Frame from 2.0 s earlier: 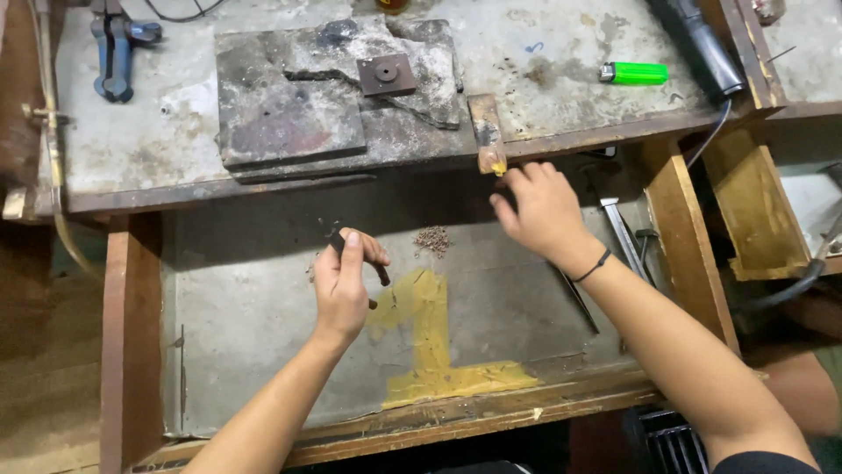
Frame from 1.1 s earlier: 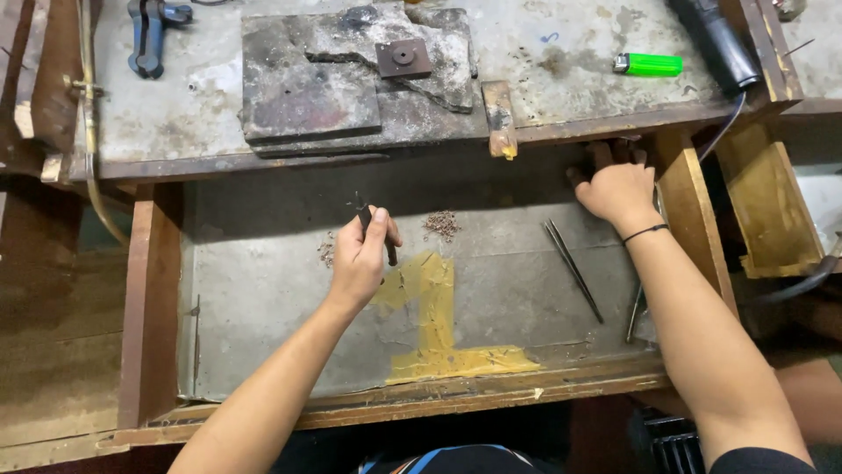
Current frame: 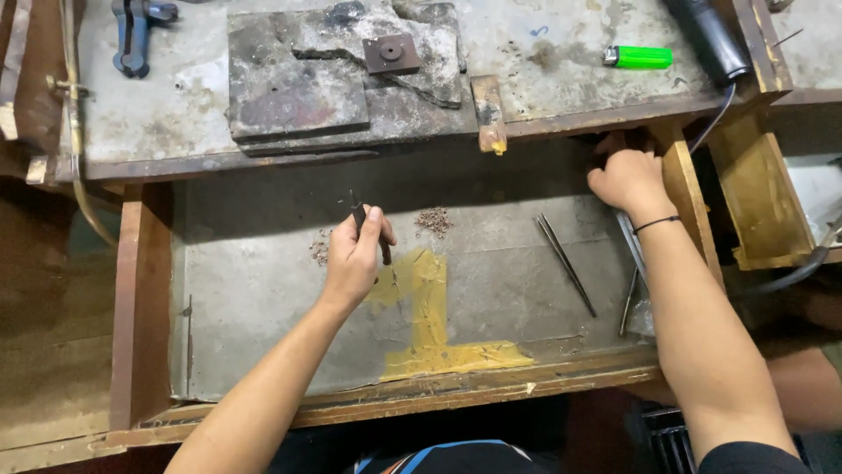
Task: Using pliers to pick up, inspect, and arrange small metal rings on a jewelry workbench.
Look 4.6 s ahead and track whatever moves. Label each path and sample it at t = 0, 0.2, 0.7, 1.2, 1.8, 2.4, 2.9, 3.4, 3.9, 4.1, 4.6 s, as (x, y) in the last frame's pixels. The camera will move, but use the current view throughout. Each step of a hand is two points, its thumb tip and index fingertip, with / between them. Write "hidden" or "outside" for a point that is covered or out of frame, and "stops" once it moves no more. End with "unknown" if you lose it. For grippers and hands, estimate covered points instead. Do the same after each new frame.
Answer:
right hand: (597, 177)/(612, 181) (607, 177)/(619, 180) (605, 174)/(617, 177) (600, 176)/(615, 178) (568, 175)/(586, 175) (559, 174)/(573, 159) (568, 177)/(563, 156) (570, 178)/(582, 175) stops

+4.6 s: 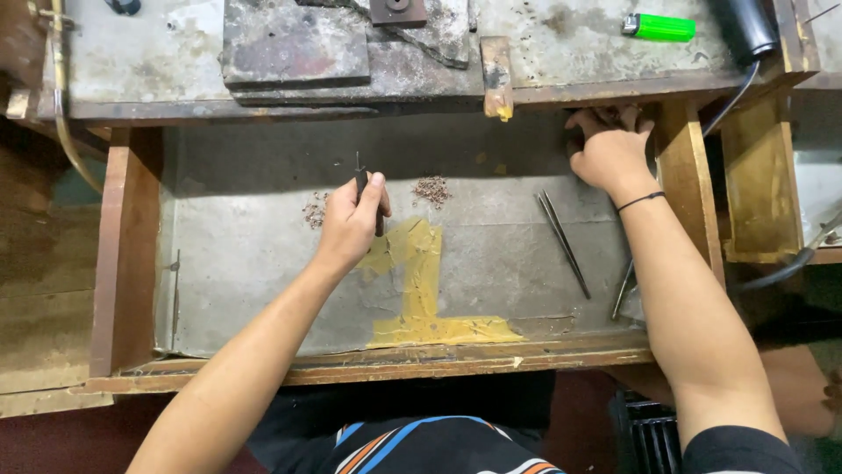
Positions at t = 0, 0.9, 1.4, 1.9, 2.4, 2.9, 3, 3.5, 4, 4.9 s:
right hand: (573, 147)/(588, 150) (577, 153)/(568, 117) (569, 152)/(576, 127) (560, 162)/(586, 151) (564, 163)/(576, 122) (565, 159)/(575, 120) (567, 158)/(577, 121) (560, 154)/(573, 111) (560, 159)/(576, 134) (560, 159)/(577, 113)

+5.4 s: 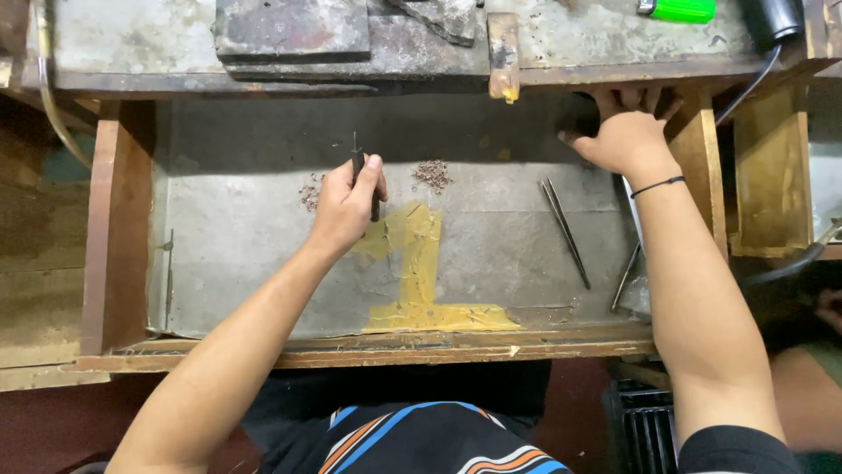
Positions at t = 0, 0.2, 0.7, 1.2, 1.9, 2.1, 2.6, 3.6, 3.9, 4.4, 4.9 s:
dark pliers with brown handles: (359, 165) (361, 165) (364, 167) (362, 163) (467, 139) (466, 147) (457, 158) (464, 152) (461, 154) (453, 158) (443, 153)
small metal ring piece with thin pin: hidden hidden hidden hidden hidden hidden hidden hidden hidden (352, 150) (389, 132)
left hand: (377, 157)/(383, 195) (378, 156)/(383, 196) (382, 160)/(387, 198) (372, 151)/(387, 184) (382, 159)/(382, 144) (340, 173)/(347, 172) (328, 193)/(334, 199) (316, 183)/(323, 180) (317, 182)/(324, 178) (335, 159)/(344, 154) (389, 143)/(388, 128)
right hand: (563, 133)/(613, 166) (563, 134)/(611, 152) (557, 142)/(596, 140) (508, 168)/(512, 143) (464, 156)/(466, 177) (459, 153)/(485, 184) (449, 164)/(472, 176) (456, 156)/(477, 169) (453, 157)/(474, 169) (447, 164)/(469, 177) (437, 158)/(457, 178)

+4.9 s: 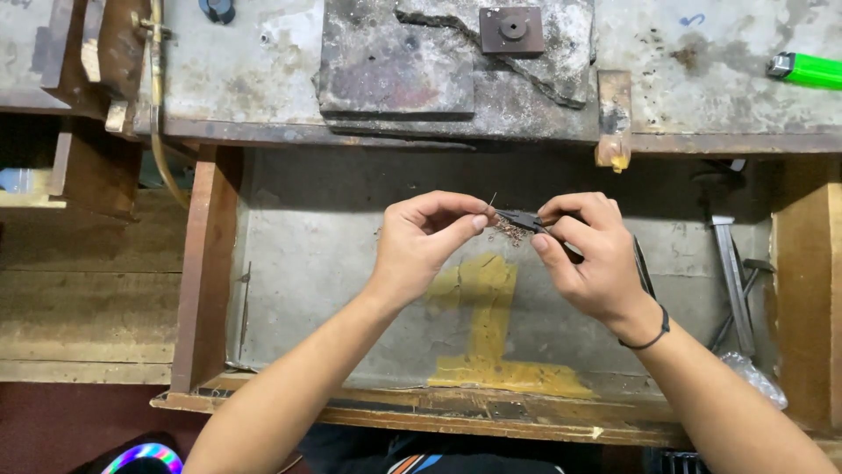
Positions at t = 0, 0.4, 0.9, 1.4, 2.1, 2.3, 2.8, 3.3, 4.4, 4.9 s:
small metal ring piece with thin pin: (489, 208) (493, 211) (490, 211) (494, 210) (495, 212) (493, 212) (488, 212) (491, 213) (508, 213) (507, 215)

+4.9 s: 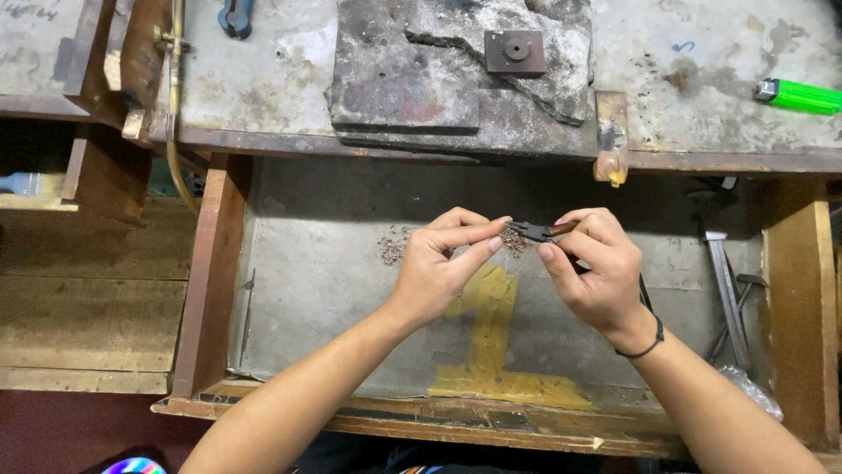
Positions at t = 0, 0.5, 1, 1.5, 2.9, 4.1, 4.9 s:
dark pliers with brown handles: (546, 236) (548, 235) (552, 236) (559, 223) (543, 233) (537, 235) (530, 237)
small metal ring piece with thin pin: (509, 225) (510, 223) (514, 225) hidden (499, 218) (496, 222) (514, 254)
left hand: (498, 241)/(505, 214) (499, 242)/(505, 215) (505, 248)/(509, 219) (508, 262)/(508, 196) (496, 233)/(497, 219) (491, 231)/(491, 218) (509, 249)/(510, 232)
right hand: (543, 240)/(554, 261) (544, 240)/(558, 263) (544, 240)/(556, 258) (541, 246)/(551, 249) (548, 240)/(541, 256) (538, 247)/(545, 263) (513, 259)/(520, 263)

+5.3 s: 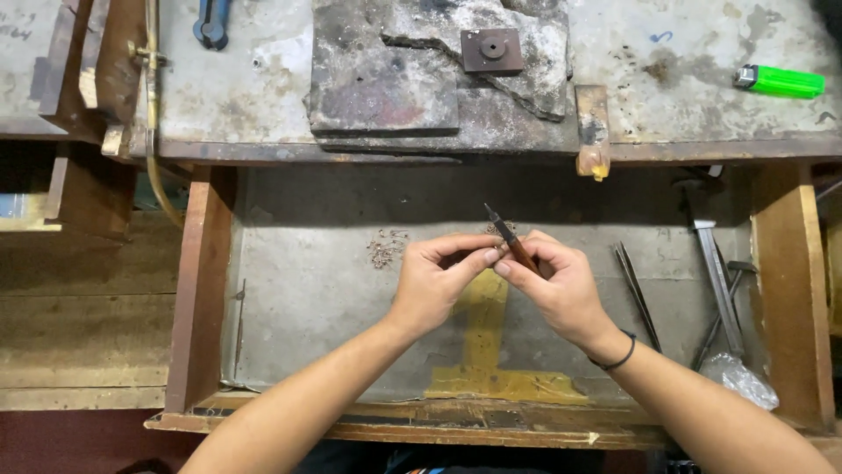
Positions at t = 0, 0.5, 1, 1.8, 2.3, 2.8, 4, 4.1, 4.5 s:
dark pliers with brown handles: (510, 240) (510, 238) (513, 239) (511, 245) (514, 245) (506, 261) stops
small metal ring piece with thin pin: (501, 252) (499, 250) (476, 222) (484, 228) (481, 230) (487, 229) stops
left hand: (497, 250)/(499, 234) (493, 249)/(496, 236) (472, 229)/(474, 214) (482, 235)/(480, 219) (479, 239)/(477, 222) (478, 234)/(480, 218) (478, 240)/(481, 224) (477, 240)/(479, 225) (483, 245)/(484, 227)
right hand: (500, 264)/(509, 271) (500, 265)/(509, 271) (522, 246)/(523, 281) (514, 254)/(515, 281) (515, 251)/(520, 277) (526, 262)/(525, 303) (526, 262)/(540, 304) (525, 260)/(537, 303) (528, 260)/(544, 305)

